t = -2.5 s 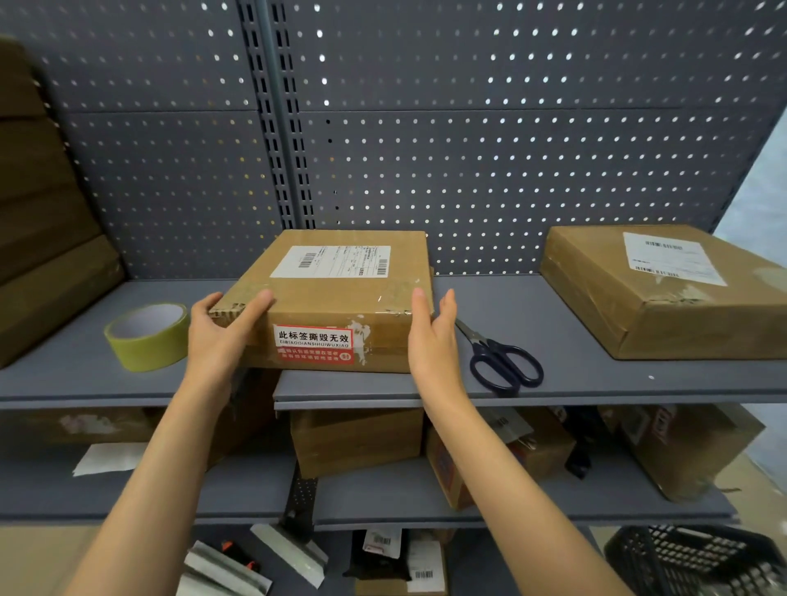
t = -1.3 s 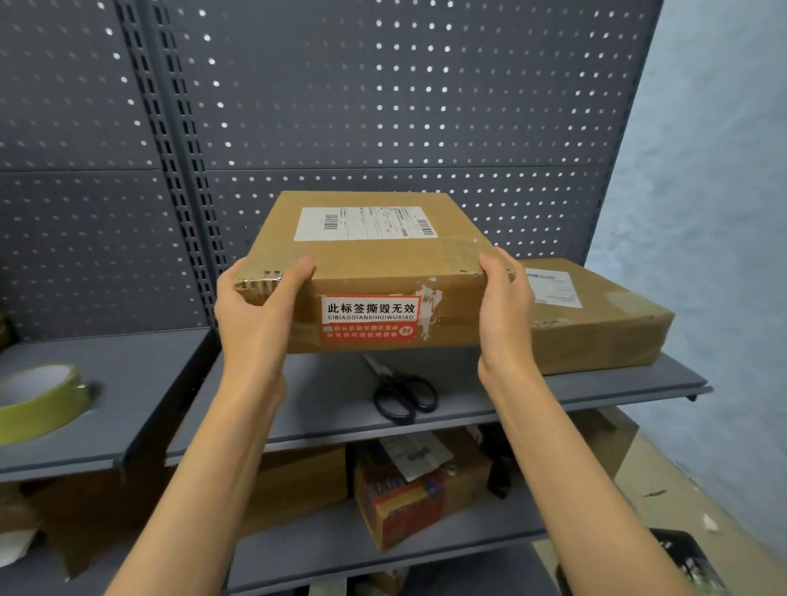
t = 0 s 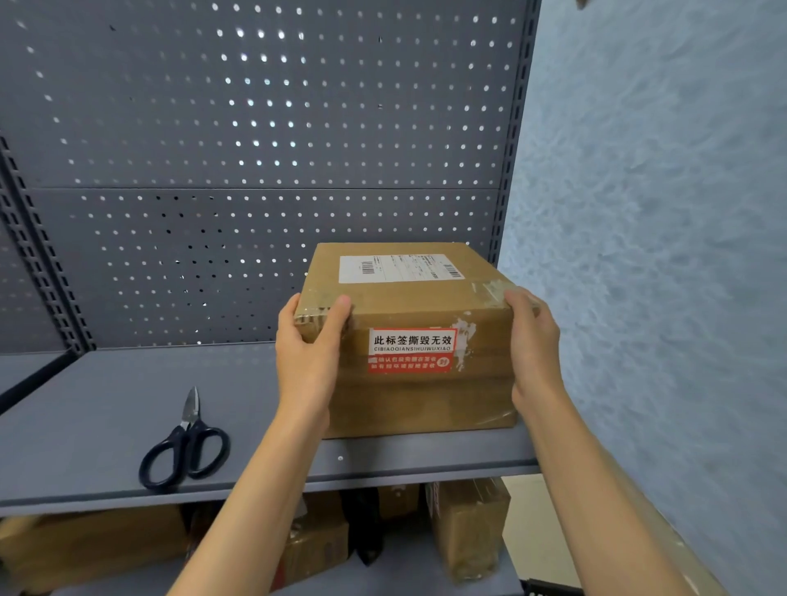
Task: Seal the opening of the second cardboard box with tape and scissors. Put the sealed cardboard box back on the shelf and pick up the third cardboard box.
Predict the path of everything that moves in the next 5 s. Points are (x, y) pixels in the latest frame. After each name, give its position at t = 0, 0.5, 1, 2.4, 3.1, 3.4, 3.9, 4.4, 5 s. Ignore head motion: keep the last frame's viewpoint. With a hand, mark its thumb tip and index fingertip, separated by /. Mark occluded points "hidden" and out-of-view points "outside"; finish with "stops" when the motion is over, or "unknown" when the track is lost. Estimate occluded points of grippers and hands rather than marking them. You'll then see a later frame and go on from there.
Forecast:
cardboard box with large red-and-white side sticker: (403, 307) (406, 310) (424, 293) stops
left hand: (344, 293)/(305, 287) (350, 295)/(313, 284) (287, 279)/(272, 264) outside outside outside outside outside outside
right hand: (512, 292)/(507, 286) (506, 286)/(508, 286) (431, 264)/(436, 247) outside outside outside outside outside outside

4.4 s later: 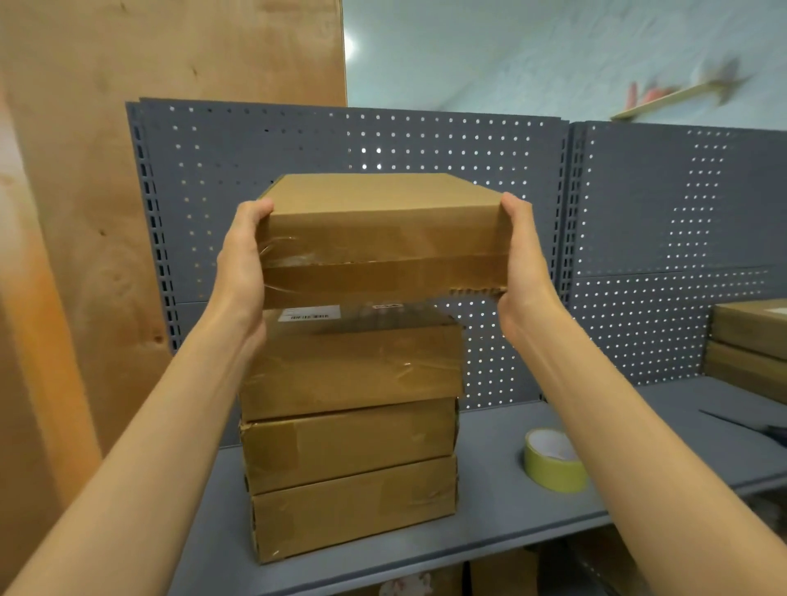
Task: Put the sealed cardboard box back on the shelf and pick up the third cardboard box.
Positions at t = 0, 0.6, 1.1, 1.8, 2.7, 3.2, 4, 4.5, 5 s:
cardboard box with torn corner and small red sticker: (384, 240) (557, 239) (663, 287) (672, 371) (717, 346) (682, 335) (694, 368) (685, 402) (678, 404)
left hand: (269, 197)/(292, 219) (517, 210)/(529, 228) (660, 281)/(642, 288) (671, 383)/(628, 379) (771, 398)/(752, 333) (720, 346)/(656, 359) (657, 392)/(643, 395) (635, 413)/(616, 419) (622, 407)/(606, 420)
right hand: (500, 198)/(477, 217) (714, 201)/(660, 215) outside/(746, 272) (779, 363)/(747, 365) outside (780, 372)/(726, 378) (765, 359)/(735, 363) (745, 382)/(728, 385) (730, 383)/(709, 389)

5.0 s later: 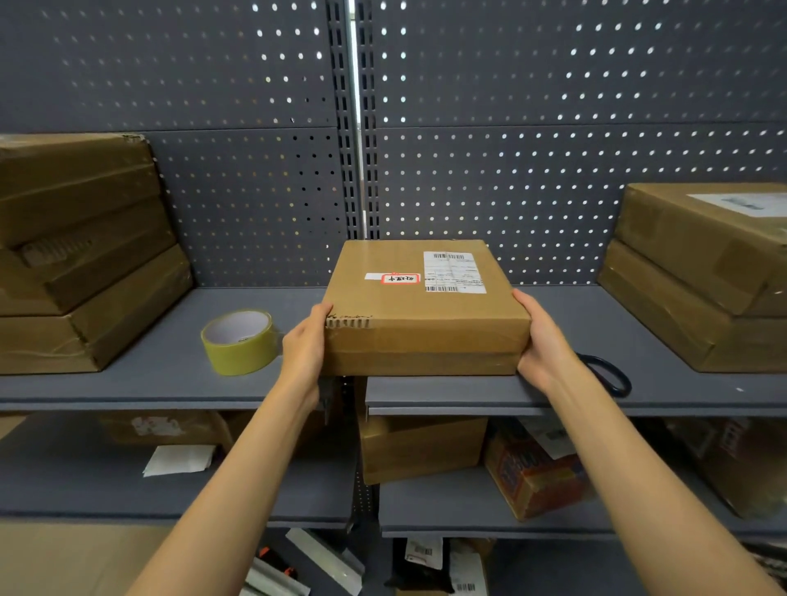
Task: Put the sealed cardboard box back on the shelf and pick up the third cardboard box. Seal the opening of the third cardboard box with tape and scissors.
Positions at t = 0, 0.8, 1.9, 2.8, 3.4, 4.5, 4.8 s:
yellowish roll of clear tape: (240, 342) (240, 342) (240, 342) (240, 342) (240, 342) (256, 310) (268, 324)
left hand: (326, 297)/(335, 311) (323, 328)/(334, 296) (328, 323)/(334, 301) (329, 319)/(335, 303) (270, 345)/(252, 326) (256, 291)/(265, 304) (273, 305)/(280, 318)
right hand: (509, 288)/(489, 292) (348, 328)/(353, 288) (352, 320)/(353, 300) (354, 325)/(355, 308) (307, 305)/(306, 291) (258, 271)/(241, 253) (271, 285)/(248, 254)

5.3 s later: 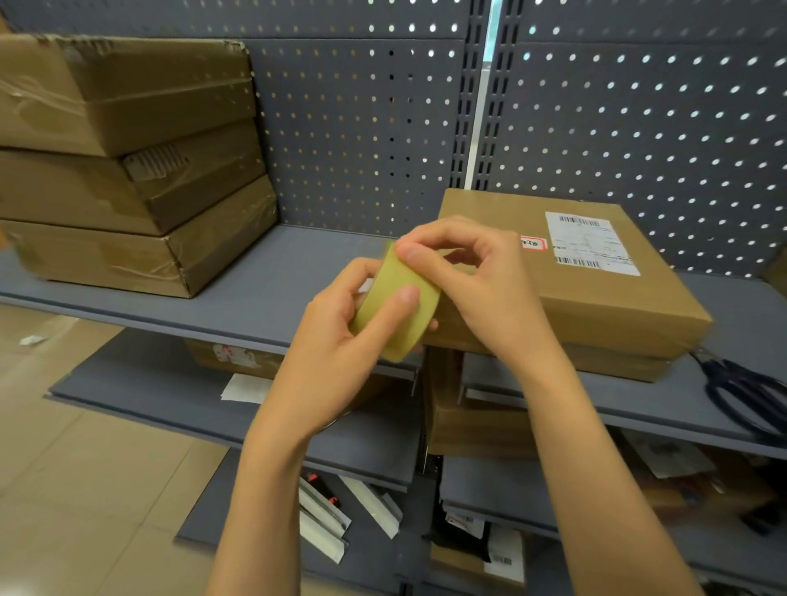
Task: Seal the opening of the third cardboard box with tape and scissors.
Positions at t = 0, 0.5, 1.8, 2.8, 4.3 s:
yellowish roll of clear tape: (396, 304) (390, 320) (439, 375) (437, 353) (444, 403)
left hand: (418, 286)/(419, 283) (402, 288)/(411, 299) (439, 318)/(459, 335) (443, 310)/(463, 323) (445, 342)/(461, 370)
right hand: (401, 246)/(395, 246) (408, 225)/(405, 233) (438, 233)/(433, 243) (439, 226)/(434, 233) (424, 257)/(423, 229)

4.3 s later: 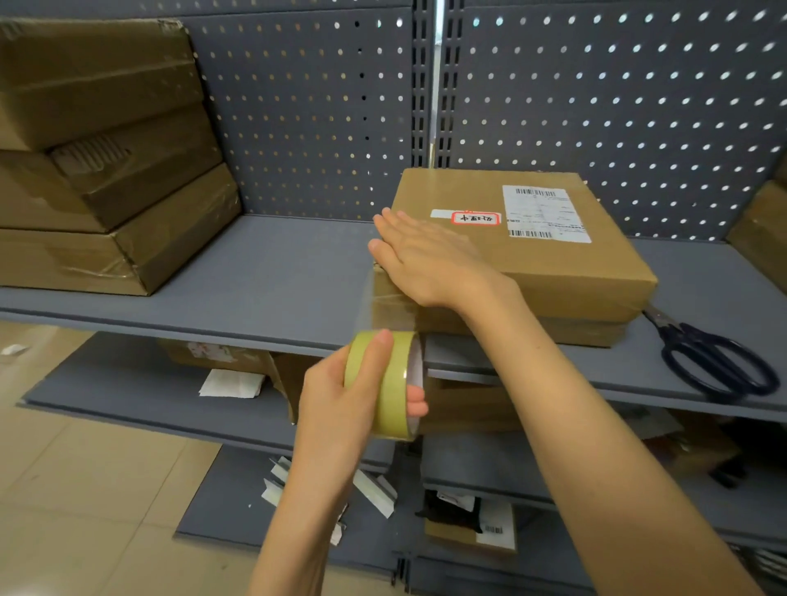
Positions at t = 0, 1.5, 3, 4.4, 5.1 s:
dark blue-handled scissors: (706, 354) (706, 354) (706, 354) (496, 290) (490, 343)
left hand: (394, 323)/(412, 349) (370, 322)/(376, 323) (375, 318)/(377, 314) (374, 316)/(372, 315) (370, 313)/(375, 308)
right hand: (377, 238)/(379, 210) (377, 236)/(380, 207) (703, 254)/(680, 260) (480, 334)/(532, 297) (472, 376)/(514, 349)

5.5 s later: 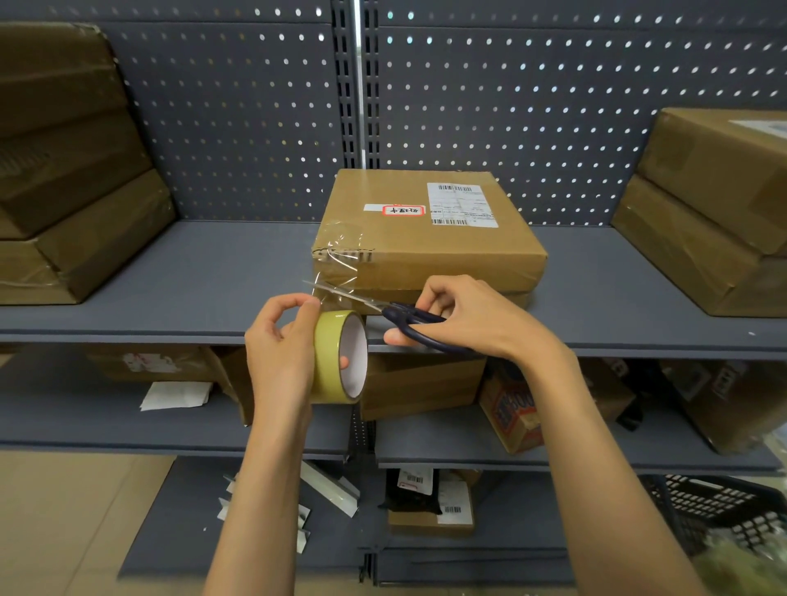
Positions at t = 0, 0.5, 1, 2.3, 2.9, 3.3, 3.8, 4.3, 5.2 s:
cardboard box with torn corner and small red sticker: (425, 238) (425, 238) (425, 238) (425, 238) (405, 236) (389, 246) stops
yellowish roll of clear tape: (334, 356) (335, 355) (331, 358) (398, 352) (396, 353) (393, 362) (386, 361) (339, 367) (313, 358)
dark blue-handled scissors: (400, 317) (399, 319) (391, 323) (561, 300) (559, 303) stops
left hand: (313, 295)/(315, 294) (310, 294)/(314, 294) (300, 308)/(309, 306) (371, 290)/(381, 289) (369, 291)/(378, 293) (371, 299)/(381, 304) (369, 294)/(376, 301) (327, 295)/(334, 305) (322, 322)/(336, 329)
right hand: (383, 329)/(417, 320) (385, 337)/(418, 329) (378, 347)/(408, 333) (566, 304)/(580, 303) (522, 251)/(527, 248) (520, 247)/(513, 243) (379, 284)/(367, 273) (332, 297)/(324, 298) (306, 253)/(311, 273)

